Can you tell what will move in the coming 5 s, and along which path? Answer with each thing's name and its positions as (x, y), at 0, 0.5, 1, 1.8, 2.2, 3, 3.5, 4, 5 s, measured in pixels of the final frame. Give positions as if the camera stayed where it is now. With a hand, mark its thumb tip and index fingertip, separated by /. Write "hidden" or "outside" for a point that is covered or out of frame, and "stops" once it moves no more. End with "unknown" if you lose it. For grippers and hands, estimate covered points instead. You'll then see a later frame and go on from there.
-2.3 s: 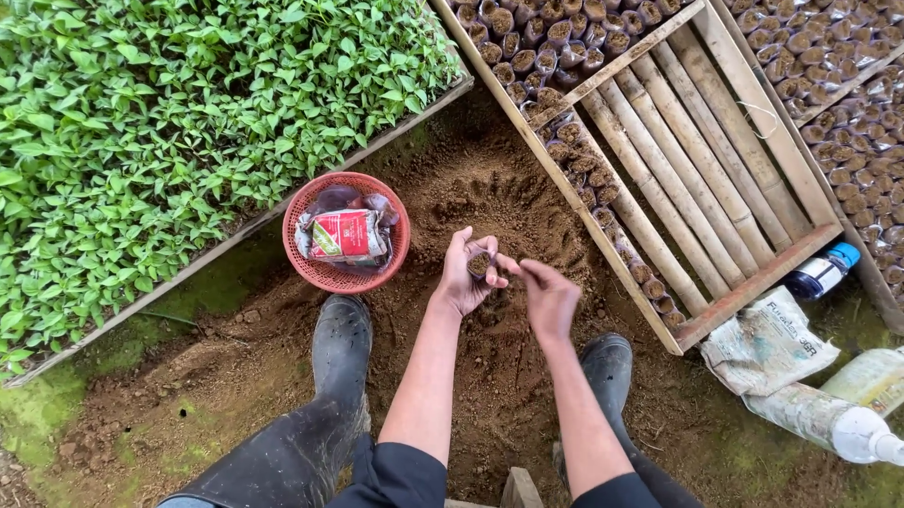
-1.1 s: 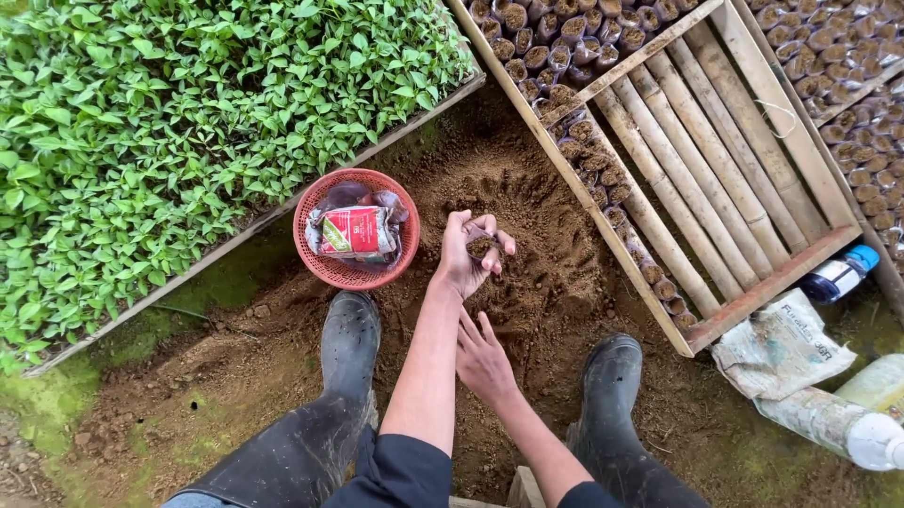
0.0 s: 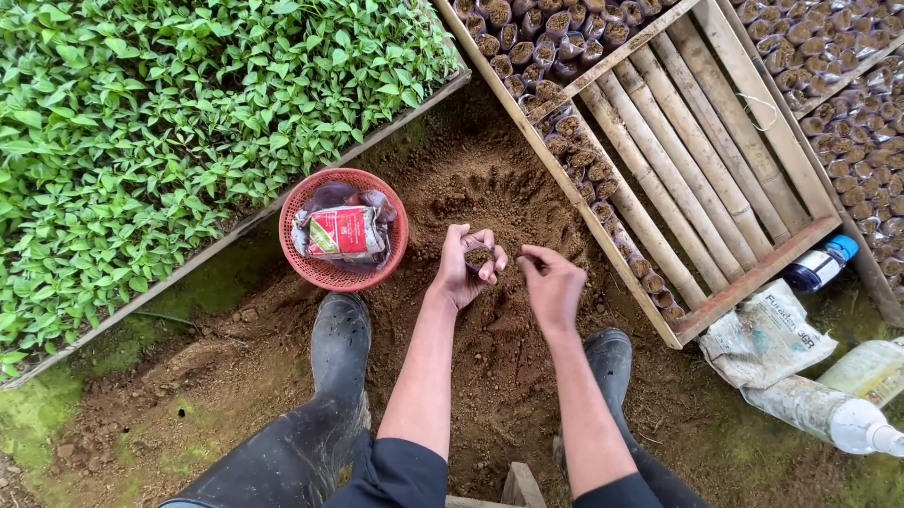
left hand: (465, 220)/(484, 246) (488, 226)/(501, 252) (468, 224)/(483, 250) (457, 220)/(477, 247) (457, 225)/(477, 251) (455, 224)/(474, 249) (455, 226)/(474, 249) (458, 227)/(478, 252) (481, 229)/(502, 260)
right hand: (518, 261)/(517, 249) (513, 264)/(505, 255) (536, 258)/(531, 273) (511, 285)/(516, 269) (525, 271)/(521, 262) (531, 277)/(518, 272) (515, 276)/(518, 269) (508, 284)/(505, 275) (515, 277)/(493, 265)

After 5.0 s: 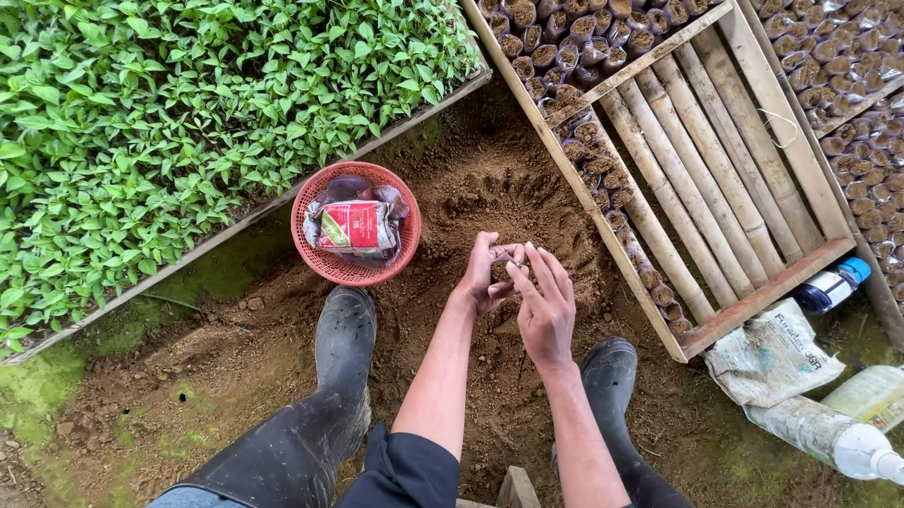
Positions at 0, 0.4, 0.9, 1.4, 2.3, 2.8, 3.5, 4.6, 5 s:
small soil-filled plastic seedling bag: (501, 268) (502, 266) (502, 266) (503, 263) (493, 257) (485, 256) (480, 255) (470, 245) (478, 252)
left hand: (496, 229)/(516, 262) (498, 232)/(516, 261) (502, 231)/(517, 257) (508, 229)/(520, 250) (489, 224)/(502, 245) (479, 223)/(492, 241) (473, 225)/(487, 241) (465, 214)/(480, 233) (473, 223)/(488, 241)
right hand: (529, 280)/(508, 267) (532, 283)/(498, 266) (533, 281)/(503, 264) (535, 281)/(503, 257) (520, 292)/(516, 265) (522, 282)/(520, 272) (553, 282)/(540, 268) (518, 306)/(510, 287) (542, 283)/(542, 270)

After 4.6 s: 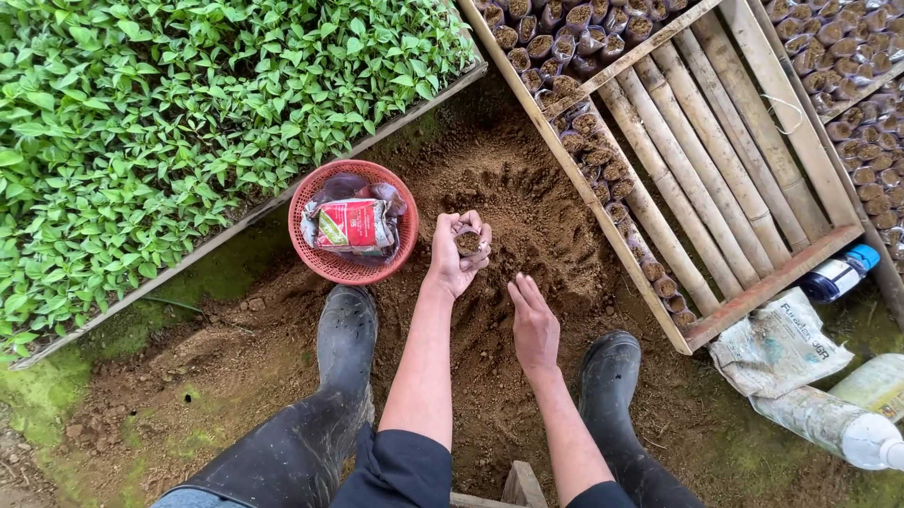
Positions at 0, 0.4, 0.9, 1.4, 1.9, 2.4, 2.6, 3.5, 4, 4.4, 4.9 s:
small soil-filled plastic seedling bag: (468, 241) (476, 249) (494, 260) (499, 262) (493, 265) (496, 265) (498, 265) (500, 263) (490, 254) (486, 254) (499, 261)
left hand: (461, 210)/(477, 229) (470, 219)/(485, 237) (488, 229)/(502, 248) (492, 232)/(506, 252) (493, 233)/(508, 253) (496, 233)/(511, 254) (496, 233)/(511, 254) (494, 233)/(512, 253) (483, 223)/(499, 242) (479, 223)/(495, 243) (493, 231)/(507, 252)
right hand: (518, 301)/(509, 283) (541, 278)/(541, 265) (538, 273)/(538, 248) (523, 273)/(512, 247) (518, 287)/(493, 260) (519, 287)/(496, 258) (517, 287)/(494, 259) (514, 287)/(495, 258) (508, 301)/(507, 274) (530, 291)/(526, 277) (521, 265)/(517, 246)

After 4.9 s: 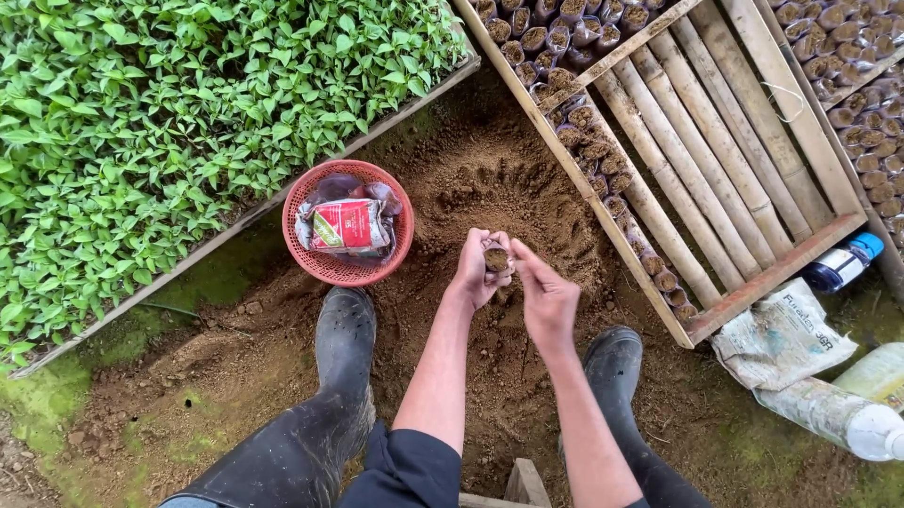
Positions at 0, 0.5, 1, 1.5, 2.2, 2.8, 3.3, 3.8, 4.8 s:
right hand: (518, 264)/(513, 245) (496, 296)/(509, 256) (494, 290)/(502, 255) (489, 289)/(496, 254) (500, 308)/(508, 280) (541, 268)/(543, 247) (544, 276)/(558, 245) (494, 293)/(500, 256) (519, 259)/(522, 256)

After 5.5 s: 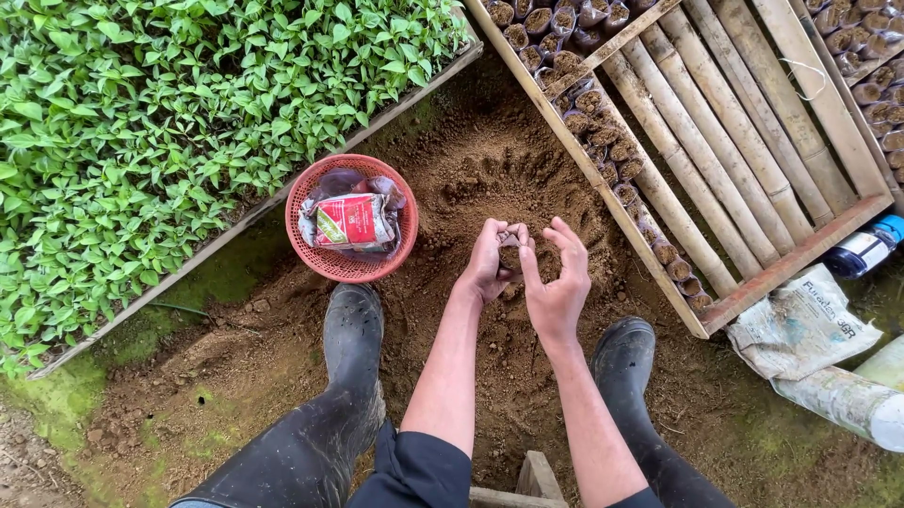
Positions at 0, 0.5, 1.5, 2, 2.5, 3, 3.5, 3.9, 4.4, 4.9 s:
small soil-filled plastic seedling bag: (510, 257) (506, 250) (503, 253) (510, 254) (522, 258) (524, 278) (529, 269) (551, 267) (727, 311) (723, 314)
left hand: (508, 219)/(523, 243) (498, 218)/(519, 240) (499, 220)/(519, 242) (502, 222)/(522, 244) (502, 222)/(534, 242) (489, 250)/(544, 230) (492, 251)/(543, 230) (518, 235)/(559, 230) (522, 230)/(537, 228) (531, 239)/(527, 229)
right hand: (527, 248)/(543, 232) (500, 289)/(511, 245) (495, 283)/(501, 239) (506, 287)/(509, 244) (576, 260)/(570, 214) (531, 300)/(523, 260) (529, 287)/(530, 266) (553, 272)/(549, 249) (718, 314)/(730, 300) (712, 310)/(725, 298)

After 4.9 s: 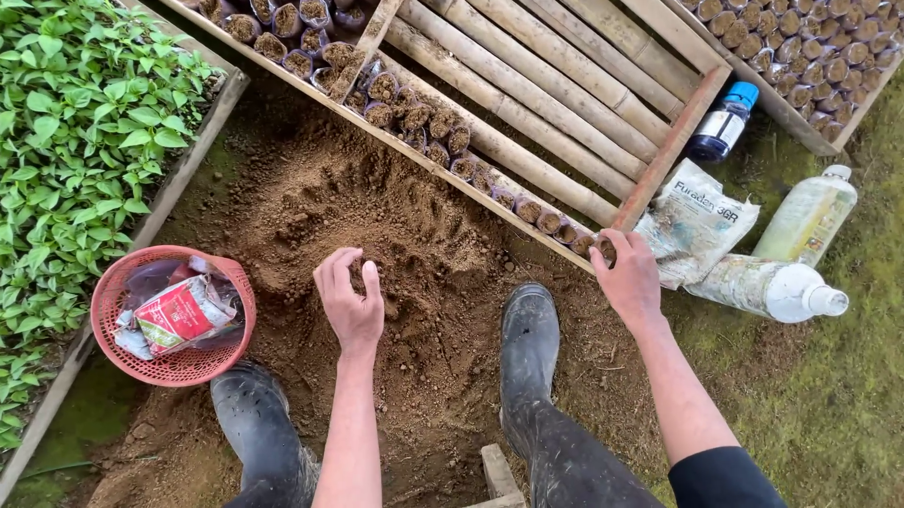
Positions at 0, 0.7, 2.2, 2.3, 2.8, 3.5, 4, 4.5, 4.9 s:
left hand: (366, 263)/(361, 253) (369, 266)/(356, 254) (379, 282)/(355, 261) (378, 282)/(354, 260) (377, 281)/(355, 260) (372, 287)/(350, 267) (346, 309)/(318, 283) (335, 313)/(307, 299) (344, 427)/(314, 337)
right hand: (592, 251)/(600, 234) (599, 250)/(606, 232) (583, 278)/(624, 253) (580, 276)/(617, 256) (571, 274)/(601, 246) (577, 277)/(599, 247) (411, 358)/(386, 314) (403, 356)/(383, 319) (430, 413)/(383, 416)

